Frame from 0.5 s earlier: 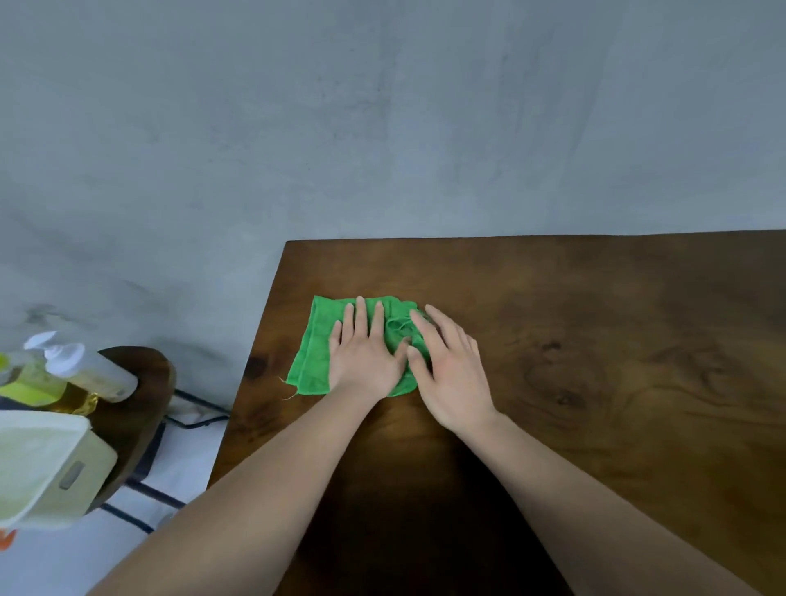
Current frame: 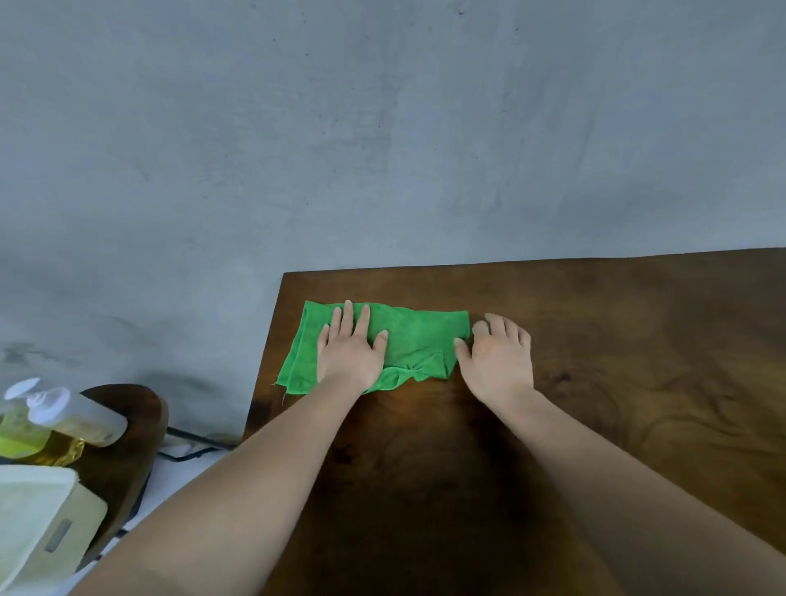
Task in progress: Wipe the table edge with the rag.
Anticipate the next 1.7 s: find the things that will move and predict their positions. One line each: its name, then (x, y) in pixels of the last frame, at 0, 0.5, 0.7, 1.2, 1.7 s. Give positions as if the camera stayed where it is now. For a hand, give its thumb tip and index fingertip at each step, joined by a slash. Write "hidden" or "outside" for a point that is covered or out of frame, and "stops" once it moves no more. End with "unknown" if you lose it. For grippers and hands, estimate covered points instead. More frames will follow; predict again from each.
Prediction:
left hand: (381, 328)/(363, 303) (376, 338)/(360, 309) (363, 357)/(349, 324) (361, 362)/(340, 327) (356, 367)/(333, 326)
right hand: (461, 342)/(479, 332) (447, 403)/(428, 392) (456, 414)/(442, 403) (416, 345)/(426, 327) (436, 360)/(446, 327)

